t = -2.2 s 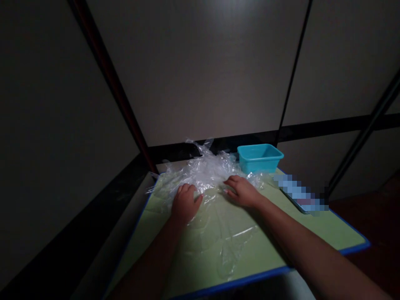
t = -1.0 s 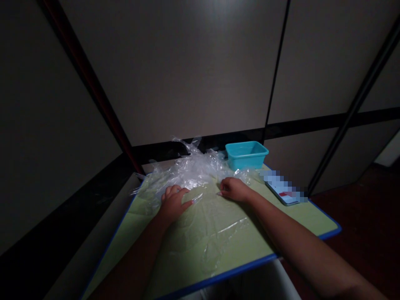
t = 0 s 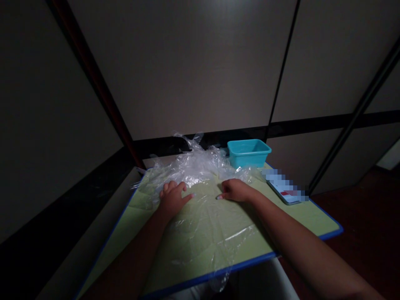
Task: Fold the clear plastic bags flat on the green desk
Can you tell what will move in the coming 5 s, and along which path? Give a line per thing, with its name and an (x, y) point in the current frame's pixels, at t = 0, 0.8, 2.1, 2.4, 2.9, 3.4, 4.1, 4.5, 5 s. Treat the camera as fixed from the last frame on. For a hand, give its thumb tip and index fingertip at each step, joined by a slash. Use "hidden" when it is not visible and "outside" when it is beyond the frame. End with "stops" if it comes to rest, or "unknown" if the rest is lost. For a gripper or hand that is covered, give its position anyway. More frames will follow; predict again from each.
left hand: (192, 195)/(185, 192) (192, 189)/(192, 190) (199, 200)/(201, 194) (200, 207)/(202, 193) (199, 201)/(199, 188) (200, 209)/(201, 191) (202, 219)/(205, 196) (201, 223)/(204, 198) (201, 223)/(204, 198)
right hand: (219, 199)/(226, 194) (219, 179)/(224, 182) (222, 174)/(221, 188) (217, 184)/(222, 191) (221, 177)/(217, 190) (221, 177)/(217, 191) (221, 175)/(217, 191) (221, 175)/(218, 192) (216, 182)/(217, 191)

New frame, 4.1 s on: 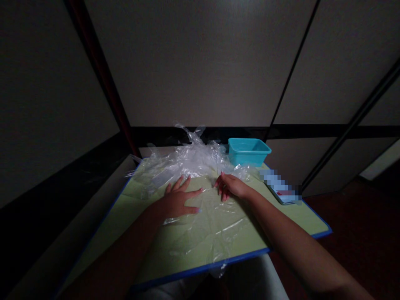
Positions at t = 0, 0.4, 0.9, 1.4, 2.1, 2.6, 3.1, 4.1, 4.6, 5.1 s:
left hand: (198, 213)/(202, 191) (197, 216)/(201, 192) (197, 217)/(201, 192) (197, 217)/(196, 185) (198, 212)/(199, 185) (202, 211)/(203, 188) (201, 204)/(202, 191) (200, 198)/(200, 185) (197, 207)/(201, 189) unknown
right hand: (220, 171)/(215, 187) (220, 171)/(215, 187) (215, 177)/(215, 186) (204, 206)/(194, 191) (205, 206)/(199, 188) (205, 204)/(202, 186) (206, 201)/(202, 183) (205, 203)/(202, 183) (208, 202)/(202, 186) unknown

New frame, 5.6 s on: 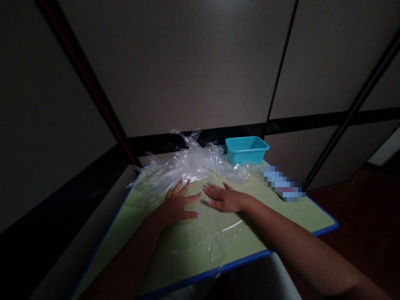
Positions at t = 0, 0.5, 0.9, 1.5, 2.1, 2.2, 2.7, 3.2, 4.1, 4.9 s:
clear plastic glove-shaped bag: (204, 225) (205, 227) (207, 222) (206, 212) stops
left hand: (199, 217)/(200, 194) (198, 218)/(200, 194) (201, 208)/(202, 190) (225, 257)/(217, 233) (220, 288)/(221, 265) (221, 287)/(219, 267) (221, 242)/(209, 246) (210, 220)/(203, 224) (211, 214)/(203, 218) (214, 224)/(211, 213)
right hand: (207, 204)/(203, 189) (207, 201)/(203, 190) (211, 197)/(207, 182) (214, 191)/(209, 176) (214, 191)/(209, 177) (215, 191)/(209, 178) (215, 191)/(210, 179) (216, 187)/(219, 189) (239, 227)/(238, 224) (237, 228)/(241, 223)

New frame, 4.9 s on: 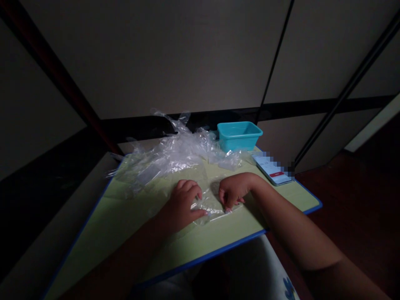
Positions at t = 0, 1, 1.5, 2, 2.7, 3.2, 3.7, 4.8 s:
left hand: (205, 213)/(201, 201) (210, 223)/(207, 210) (209, 218)/(217, 200) (209, 221)/(217, 198) (203, 213)/(215, 196) (206, 225)/(214, 200) (204, 211)/(206, 195) (199, 205)/(211, 196)
right hand: (229, 215)/(232, 210) (233, 207)/(235, 203) (234, 207)/(238, 205) (237, 212)/(239, 203) (238, 206)/(230, 199) (234, 213)/(233, 202) (233, 209)/(234, 208) (236, 210)/(236, 211)

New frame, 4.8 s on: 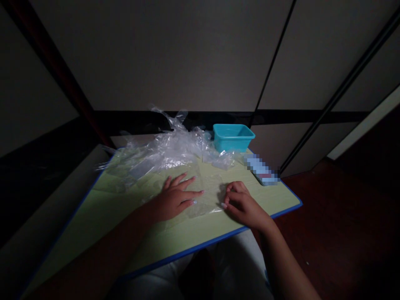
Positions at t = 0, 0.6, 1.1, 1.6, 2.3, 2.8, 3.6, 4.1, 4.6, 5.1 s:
left hand: (191, 201)/(203, 193) (201, 212)/(210, 196) (200, 209)/(207, 189) (199, 211)/(206, 190) (207, 229)/(218, 211) (202, 223)/(213, 212) (205, 232)/(217, 210) (201, 213)/(209, 192) (199, 203)/(200, 182) (196, 202)/(196, 182)
right hand: (226, 206)/(226, 207) (228, 206)/(223, 200) (201, 246)/(198, 212) (213, 227)/(219, 200) (214, 235)/(224, 200) (228, 222)/(231, 198) (215, 226)/(218, 197) (226, 224)/(224, 198) (212, 208)/(214, 184) (201, 204)/(204, 183)

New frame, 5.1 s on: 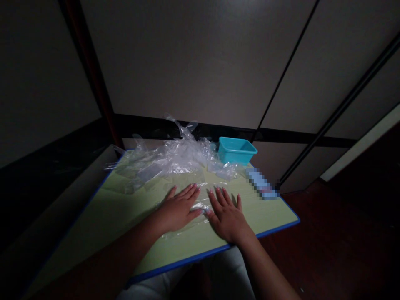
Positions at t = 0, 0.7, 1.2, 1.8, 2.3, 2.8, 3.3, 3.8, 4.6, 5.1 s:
clear plastic glove-shaped bag: (198, 206) (198, 202) (196, 202) (197, 203) (194, 203) (195, 204) (193, 206) (194, 208) (199, 208) (191, 213)
left hand: (202, 210)/(202, 190) (194, 208)/(198, 188) (194, 210)/(196, 187) (196, 211)/(195, 185) (193, 213)/(190, 186) (191, 195)/(189, 183) (181, 191)/(181, 188) (180, 191)/(179, 190) (195, 202)/(194, 198) (198, 209)/(200, 183)
right hand: (206, 212)/(210, 191) (213, 174)/(210, 174) (218, 178)/(209, 172) (212, 181)/(208, 178) (219, 183)/(210, 175) (218, 182)/(208, 178) (214, 186)/(216, 182) (214, 187)/(217, 185) (214, 185)/(214, 186) (235, 261)/(202, 236)

